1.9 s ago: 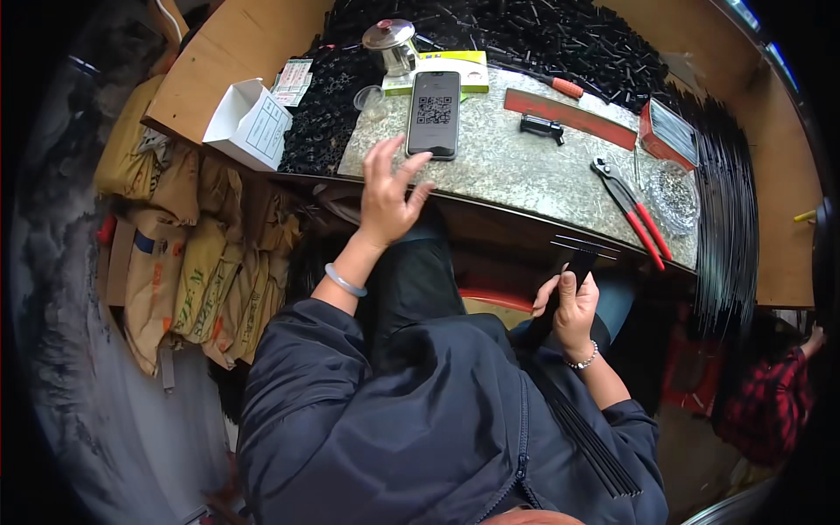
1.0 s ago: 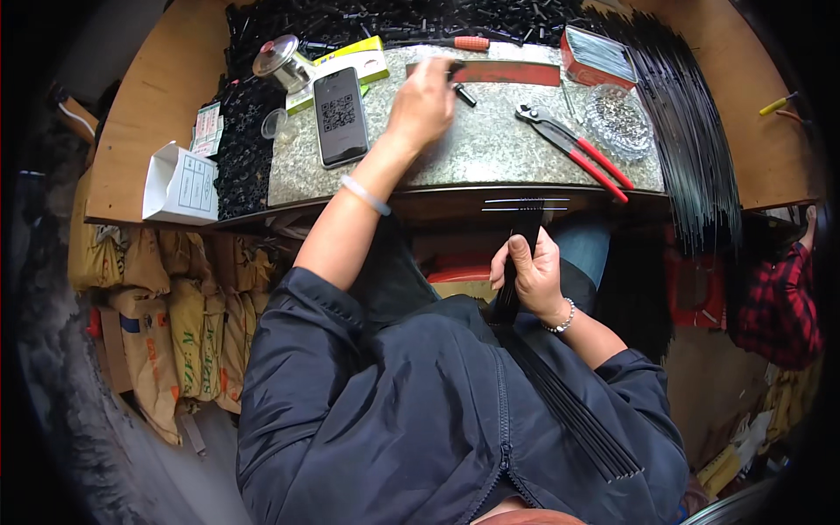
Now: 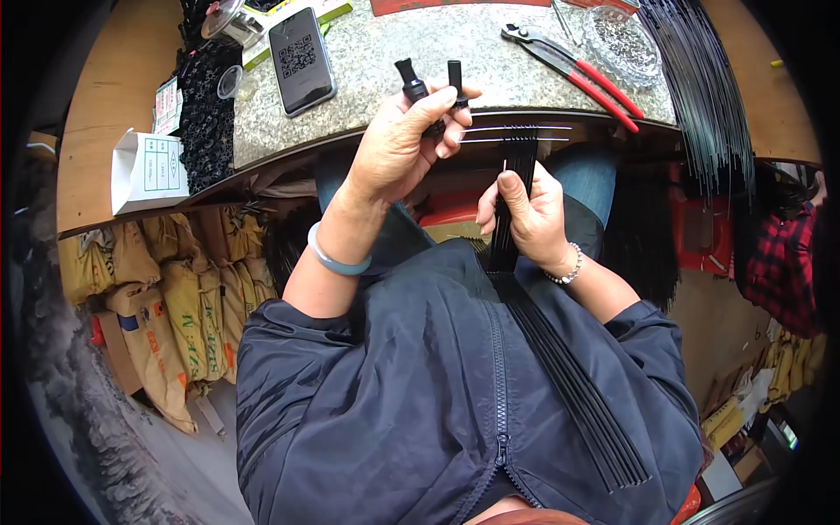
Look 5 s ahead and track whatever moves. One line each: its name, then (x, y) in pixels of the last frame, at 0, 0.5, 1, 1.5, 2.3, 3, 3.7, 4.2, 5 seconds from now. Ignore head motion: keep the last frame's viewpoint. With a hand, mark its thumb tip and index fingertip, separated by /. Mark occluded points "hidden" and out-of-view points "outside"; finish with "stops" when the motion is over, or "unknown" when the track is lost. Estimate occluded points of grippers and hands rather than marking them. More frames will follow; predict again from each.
large black plastic umbrella runner: (416, 94) (332, 141) (319, 131) (455, 88) (449, 100) (447, 109) (420, 138) (435, 133) (451, 124)
small black plastic umbrella notch: (455, 84) (343, 122) (341, 103) (478, 79) (489, 106) (494, 114) (494, 119) (490, 128) (499, 126)
left hand: (444, 88)/(473, 94) (348, 142)/(334, 120) (351, 118)/(346, 106) (468, 72)/(496, 86) (492, 102)/(503, 79) (491, 115)/(510, 115) (472, 142)/(492, 114) (493, 152)/(498, 122) (496, 145)/(502, 138)

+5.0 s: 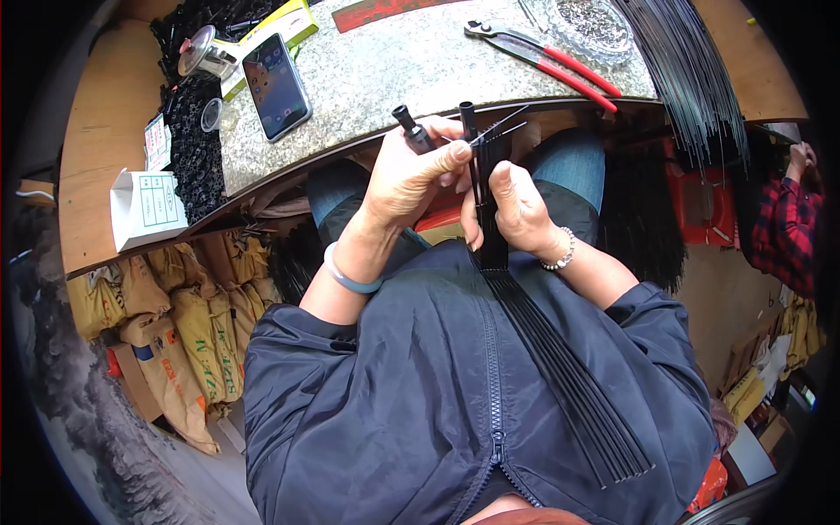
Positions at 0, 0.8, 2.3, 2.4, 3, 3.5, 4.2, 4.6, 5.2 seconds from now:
bundle of black umbrella ribs: (500, 282) (495, 278) (499, 279) (499, 279) (500, 278) (501, 279) (500, 280) (498, 273) (480, 206)
large black plastic umbrella runner: (415, 133) (393, 174) (449, 85) (450, 84) (447, 83) (452, 92) (462, 97) (470, 108) (473, 71)
left hand: (463, 145)/(471, 137) (440, 157)/(433, 141) (444, 75)/(470, 68) (448, 86)/(472, 78) (456, 110)/(477, 111) (455, 116)/(484, 118) (481, 159)/(481, 103) (472, 171)/(490, 126) (440, 127)/(485, 120)
right hand: (502, 164)/(453, 180) (486, 149)/(467, 205) (489, 154)/(465, 205) (489, 154)/(465, 205) (493, 154)/(469, 210) (495, 158)/(471, 213) (500, 154)/(475, 211) (503, 163)/(482, 219) (498, 150)/(457, 199)

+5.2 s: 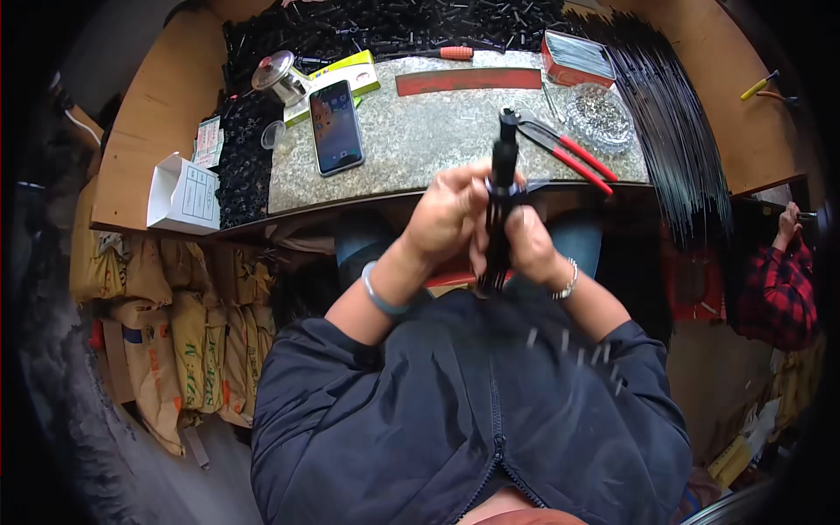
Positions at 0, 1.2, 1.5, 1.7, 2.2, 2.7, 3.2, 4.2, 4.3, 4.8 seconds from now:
bundle of black umbrella ribs: (496, 256) (468, 217) (468, 217) (466, 219) (466, 219) (469, 218) (467, 217) (466, 211) (466, 208) (441, 186)
large black plastic umbrella runner: (505, 151) (477, 125) (472, 126) (464, 127) (467, 122) (466, 126) (456, 129) (460, 133) (462, 130) (402, 101)
left hand: (479, 190)/(509, 191) (474, 161)/(471, 143) (470, 161)/(468, 144) (465, 162)/(461, 143) (474, 159)/(466, 140) (469, 160)/(466, 143) (466, 165)/(460, 144) (456, 168)/(472, 148) (457, 164)/(479, 148) (464, 159)/(475, 123)
right hand: (516, 214)/(476, 251) (487, 189)/(478, 182) (482, 180)/(474, 181) (478, 174)/(467, 179) (473, 179)/(469, 171) (476, 180)/(467, 172) (475, 184)/(471, 176) (476, 172)/(475, 182) (479, 170)/(476, 179) (426, 226)/(436, 208)

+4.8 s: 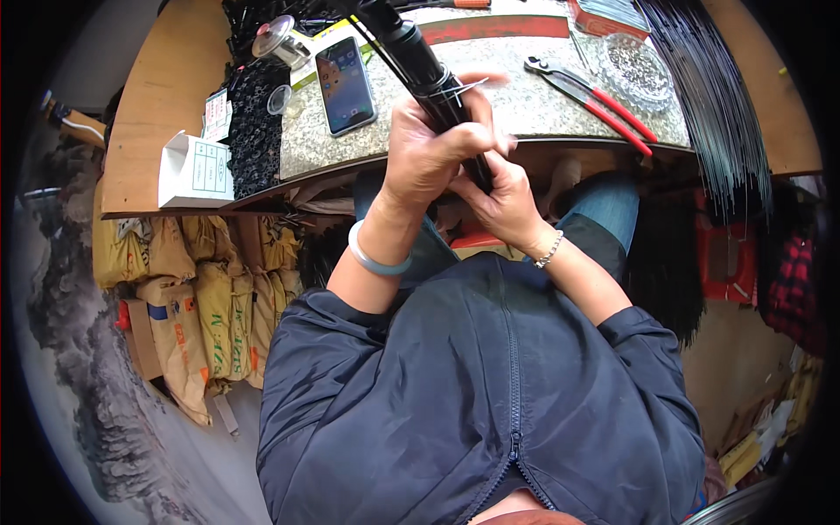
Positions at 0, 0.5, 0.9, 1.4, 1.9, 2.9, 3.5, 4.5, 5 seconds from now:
bundle of black umbrella ribs: (459, 142) (444, 139) (442, 136) (421, 141) (410, 129) (421, 138) (418, 154) (427, 141) (429, 146)
large black plastic umbrella runner: (409, 50) (429, 78) (417, 76) (368, 92) (361, 74) (393, 78) (393, 94) (403, 82) (413, 88)
red-handled pincers: (589, 97) (589, 97) (589, 97) (589, 97) (587, 93) (540, 208) (538, 223) (539, 172) (542, 177)
left hand: (481, 110)/(495, 71) (494, 112)/(498, 82) (491, 104)/(498, 86) (475, 110)/(480, 76) (465, 97)/(481, 68) (481, 120)/(489, 83) (479, 129)/(487, 97) (479, 117)/(488, 92) (477, 127)/(493, 98)
right hand: (447, 187)/(457, 167) (461, 174)/(505, 82) (492, 153)/(502, 143) (556, 131)/(565, 129) (610, 121)/(619, 118) (583, 306)/(582, 274) (585, 316)/(543, 252) (588, 223)/(556, 170) (585, 221)/(587, 205)

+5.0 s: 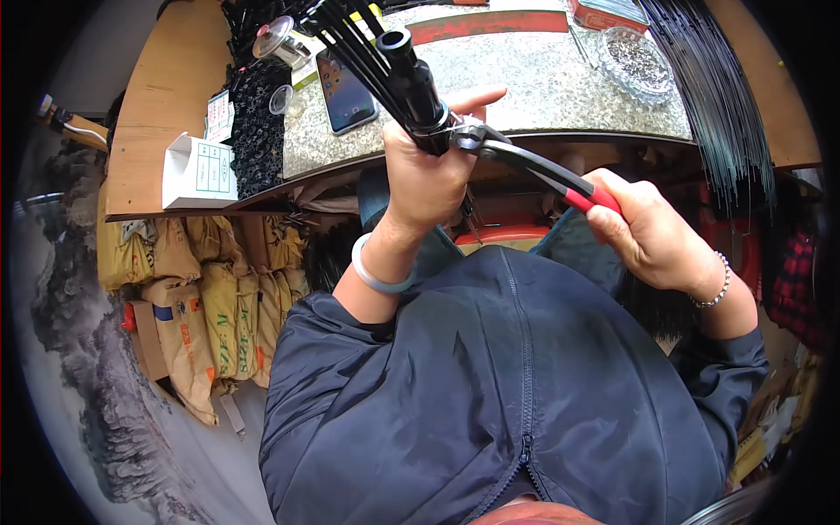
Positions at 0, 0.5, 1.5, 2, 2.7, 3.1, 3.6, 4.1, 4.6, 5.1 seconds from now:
bundle of black umbrella ribs: (430, 142) (420, 121) (442, 127) (438, 131) (425, 129) (445, 133) (468, 141) (414, 124) (424, 119) (440, 137)
large black plastic umbrella runner: (413, 84) (385, 56) (422, 64) (430, 72) (400, 70) (422, 75) (473, 89) (390, 65) (406, 55) (429, 73)
red-handled pincers: (545, 171) (601, 107) (579, 93) (553, 191) (563, 181) (572, 76) (551, 90) (581, 108) (561, 130) (543, 202)
left hand: (478, 122)/(493, 93) (482, 95)/(489, 65) (497, 91)/(505, 78) (491, 91)/(498, 75) (478, 85)/(490, 77) (494, 92)/(503, 81) (517, 117)/(519, 96) (468, 85)/(477, 70) (467, 81)/(478, 67) (496, 95)/(503, 73)
right hand: (588, 215)/(590, 199) (593, 180)/(598, 166) (572, 166)/(569, 152) (598, 240)/(568, 243) (541, 240)/(548, 224) (493, 162)/(511, 98) (493, 160)/(502, 125) (573, 162)/(576, 137) (607, 169)/(621, 145) (578, 289)/(564, 222)

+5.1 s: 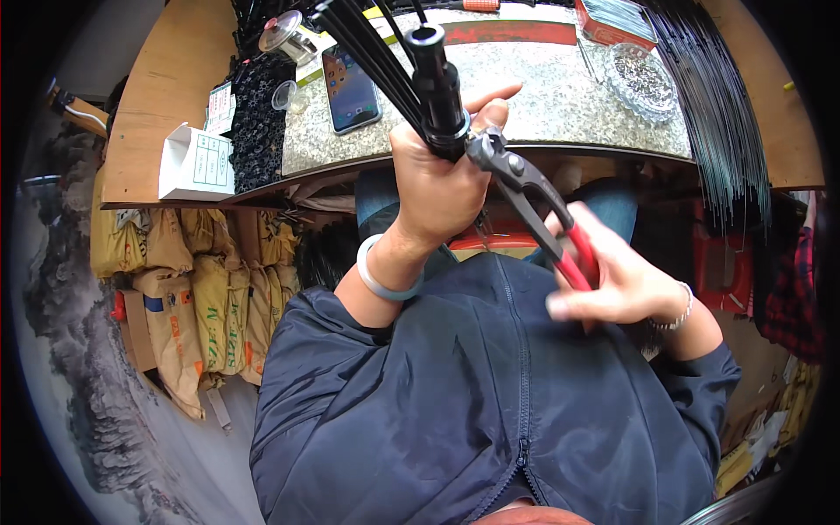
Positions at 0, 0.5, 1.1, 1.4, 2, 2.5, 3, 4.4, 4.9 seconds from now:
bundle of black umbrella ribs: (444, 147) (447, 146) (451, 143) (456, 144) (442, 138) (433, 139) (490, 152) (470, 156) (446, 137)
large black plastic umbrella runner: (437, 81) (446, 85) (450, 87) (459, 86) (422, 88) (420, 105) (492, 97) (473, 104) (435, 75)
red-handled pincers: (542, 217) (560, 197) (545, 191) (551, 180) (614, 98) (615, 68) (542, 240) (578, 114) (553, 182)
left hand: (502, 108)/(510, 85) (507, 110)/(516, 93) (504, 113)/(513, 95) (503, 112)/(509, 96) (493, 108)/(500, 91) (499, 120)/(505, 99) (536, 136)/(550, 103) (527, 140)/(529, 109) (496, 101)/(506, 86)
right hand: (571, 302)/(561, 236) (588, 268)/(570, 229) (566, 249)/(556, 168) (576, 225)/(553, 162) (624, 117)/(628, 112) (646, 90)/(643, 84) (537, 158)/(545, 133) (504, 145)/(516, 133) (574, 224)/(552, 193)

